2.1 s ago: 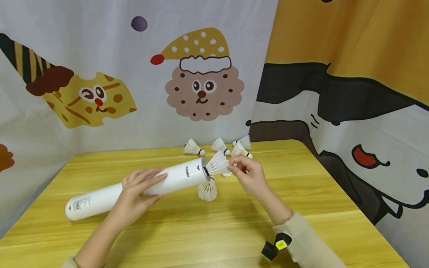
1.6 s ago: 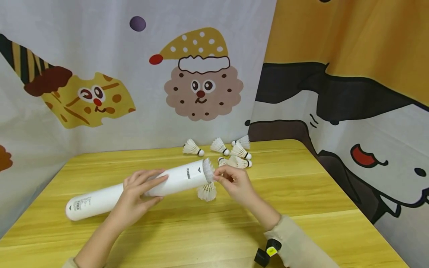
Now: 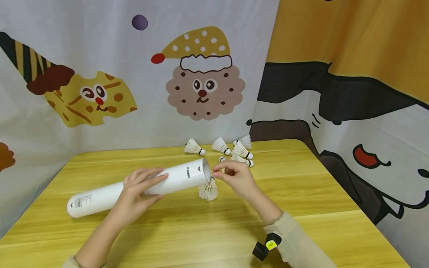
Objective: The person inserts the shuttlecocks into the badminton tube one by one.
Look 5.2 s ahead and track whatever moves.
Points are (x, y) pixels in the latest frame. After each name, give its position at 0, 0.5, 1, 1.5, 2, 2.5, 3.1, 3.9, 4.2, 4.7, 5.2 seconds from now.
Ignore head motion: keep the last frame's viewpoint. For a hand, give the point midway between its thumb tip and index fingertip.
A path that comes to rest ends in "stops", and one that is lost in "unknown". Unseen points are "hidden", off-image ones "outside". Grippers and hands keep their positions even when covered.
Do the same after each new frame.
white feather shuttlecock: (243, 161) (243, 161) (243, 161) (243, 161) (240, 164) (239, 163) (241, 166) (237, 155) (230, 158) (215, 170) (211, 180)
right hand: (214, 173) (237, 157) (239, 156) (240, 160) (244, 164) (243, 165) (252, 163) (253, 152) (249, 151) (235, 160) (222, 167)

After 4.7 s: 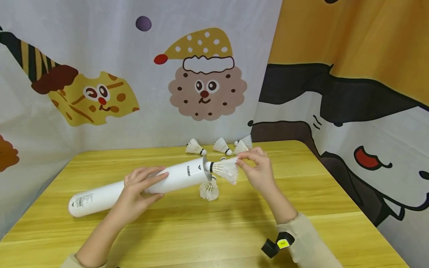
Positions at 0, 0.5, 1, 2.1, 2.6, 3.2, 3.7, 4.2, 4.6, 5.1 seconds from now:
white feather shuttlecock: (224, 169) (218, 178) (216, 179) hidden hidden hidden hidden hidden hidden hidden
white feather shuttlecock: (223, 159) (223, 159) (223, 159) (223, 159) (223, 159) (223, 159) (224, 168) (226, 169) (229, 166) (229, 165)
left hand: (166, 187) (169, 190) (171, 192) (172, 193) (168, 191) stops
right hand: (237, 160) (224, 167) (217, 171) (212, 176) (218, 168) (228, 165) (230, 163) (235, 163) (239, 161) (239, 159)

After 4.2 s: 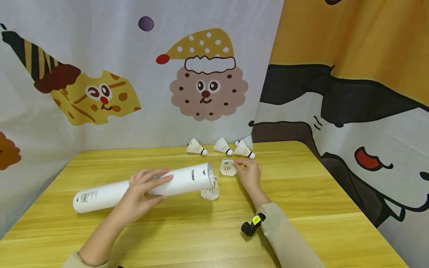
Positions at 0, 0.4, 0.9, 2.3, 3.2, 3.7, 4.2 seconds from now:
white feather shuttlecock: (228, 167) (231, 165) (231, 164) (219, 173) (215, 176) hidden hidden
right hand: (236, 163) (240, 161) (239, 159) (224, 168) (214, 175) (210, 176) (210, 175)

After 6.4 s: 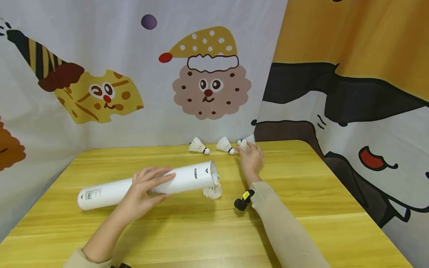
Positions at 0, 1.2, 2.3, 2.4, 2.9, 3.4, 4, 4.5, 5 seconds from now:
white feather shuttlecock: (245, 147) (244, 146) (242, 159) (243, 159) (250, 159) (248, 159) (241, 160) (235, 164) (226, 173)
right hand: (244, 145) (243, 145) (247, 152) (249, 153) (258, 151) (256, 151) (251, 150) (246, 154) (233, 162)

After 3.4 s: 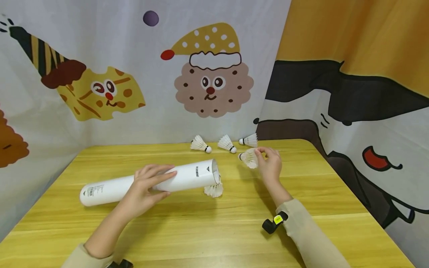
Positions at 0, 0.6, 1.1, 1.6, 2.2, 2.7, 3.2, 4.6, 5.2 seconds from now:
white feather shuttlecock: (249, 158) (242, 159) (236, 163) (228, 172) (222, 177) (221, 179) hidden hidden hidden
right hand: (258, 149) (253, 149) (248, 153) (235, 161) (227, 167) (222, 171) (217, 172) (246, 148) (256, 141)

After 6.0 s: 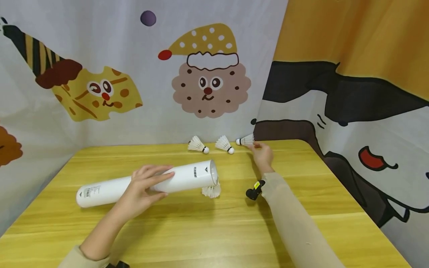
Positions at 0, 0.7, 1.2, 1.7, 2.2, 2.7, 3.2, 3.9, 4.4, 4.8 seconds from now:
white feather shuttlecock: (246, 140) (245, 144) (242, 141) (242, 138) (240, 148) (230, 161) (221, 165) (217, 169) hidden hidden
right hand: (253, 145) (251, 147) (251, 145) (252, 145) (253, 155) (243, 169) (229, 175) (218, 179) (214, 179) (213, 178)

